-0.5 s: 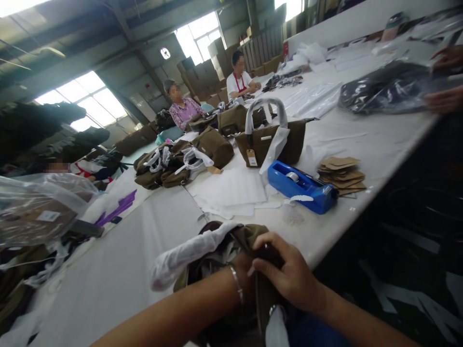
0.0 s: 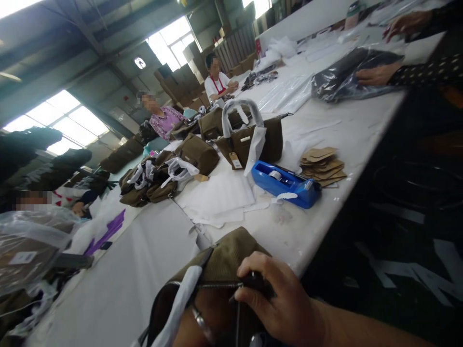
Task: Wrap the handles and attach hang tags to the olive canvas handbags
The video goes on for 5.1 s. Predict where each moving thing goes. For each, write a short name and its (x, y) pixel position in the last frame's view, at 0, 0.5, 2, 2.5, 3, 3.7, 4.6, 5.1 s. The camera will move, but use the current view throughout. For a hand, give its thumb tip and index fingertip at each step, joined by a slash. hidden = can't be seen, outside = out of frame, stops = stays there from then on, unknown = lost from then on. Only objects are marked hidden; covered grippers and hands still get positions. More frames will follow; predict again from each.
olive canvas handbag with white-wrapped handles: (213, 294) (225, 277) (226, 320) (227, 306) (224, 306) outside (228, 333) outside
right hand: (238, 291)/(241, 278) (247, 247)/(249, 235) (242, 245)/(249, 233) (255, 222)/(261, 216) (257, 230)/(262, 222) (277, 255)/(281, 214) (242, 270)/(241, 251) (232, 269)/(230, 247)

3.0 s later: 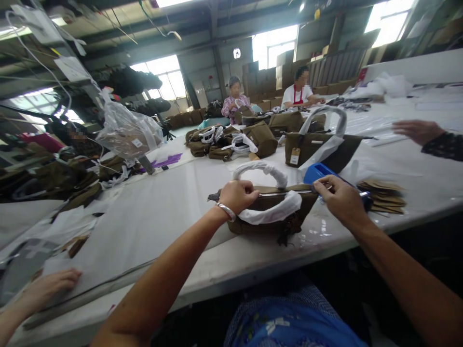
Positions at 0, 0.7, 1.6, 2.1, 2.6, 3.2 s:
olive canvas handbag with white-wrapped handles: (269, 212) (276, 208) (282, 211) (281, 210) (281, 206) (283, 229)
left hand: (258, 193)/(254, 197) (236, 196)/(235, 186) (266, 179)/(269, 179) (273, 171)/(270, 172) (270, 173)/(272, 163) (283, 152)/(275, 168)
right hand: (314, 184)/(315, 187) (331, 192)/(344, 176) (311, 183)/(307, 181) (313, 172)/(300, 176) (304, 177)/(302, 168) (292, 192)/(290, 182)

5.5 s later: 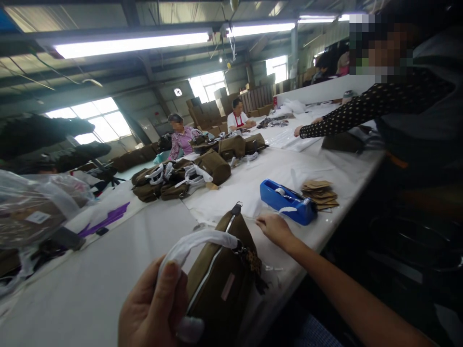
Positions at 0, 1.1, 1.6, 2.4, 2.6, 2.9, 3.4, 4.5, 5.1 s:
olive canvas handbag with white-wrapped handles: (221, 280) (244, 285) (239, 291) (233, 282) (229, 287) (230, 293) (226, 303) (222, 334) (222, 343)
white serrated wrapping strip: hidden (253, 254) (275, 285) (258, 263) (247, 254) (238, 250) (251, 284) (225, 255) (205, 247)
left hand: (178, 257)/(175, 283) (251, 235)/(232, 221) (248, 239)/(239, 237) (228, 235)/(218, 223) (224, 230)/(217, 223) (226, 232)/(221, 231) (222, 242)/(219, 236) (206, 229)/(207, 222) (212, 232)/(214, 218)
right hand: (255, 224)/(256, 227) (254, 250)/(243, 258) (251, 252)/(242, 252) (255, 190)/(257, 193) (252, 197)/(250, 190) (233, 248)/(238, 264) (250, 261)/(243, 274) (238, 264)/(222, 238) (205, 247)/(224, 251)

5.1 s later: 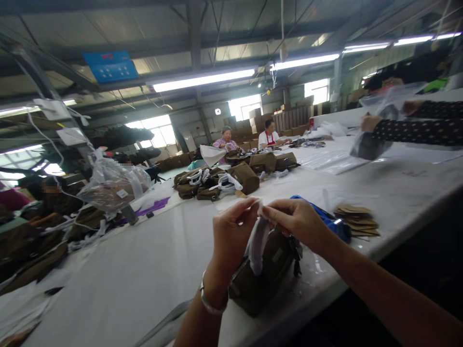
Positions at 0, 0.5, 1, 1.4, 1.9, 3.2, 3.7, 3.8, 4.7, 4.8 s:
olive canvas handbag with white-wrapped handles: (262, 270) (262, 271) (265, 268) (272, 266) (262, 252) (247, 242) (247, 241) (249, 247) stops
white serrated wrapping strip: (260, 208) (265, 206) (259, 211) (295, 237) hidden (259, 237) stops
left hand: (259, 208)/(260, 201) (262, 211)/(259, 199) (251, 196)/(244, 189) (276, 215)/(272, 231) (247, 207)/(246, 194) (275, 243)/(265, 234) (287, 255)/(290, 243) (291, 261)/(296, 254) (297, 265)/(299, 273) (288, 256)/(288, 260)
right hand: (258, 211)/(265, 224) (260, 214)/(265, 203) (276, 226)/(268, 226) (280, 215)/(274, 204) (284, 222)/(280, 208) (300, 232)/(298, 228) (301, 255)/(293, 253) (309, 255)/(304, 257) (310, 269)/(299, 262) (312, 259)/(302, 256)

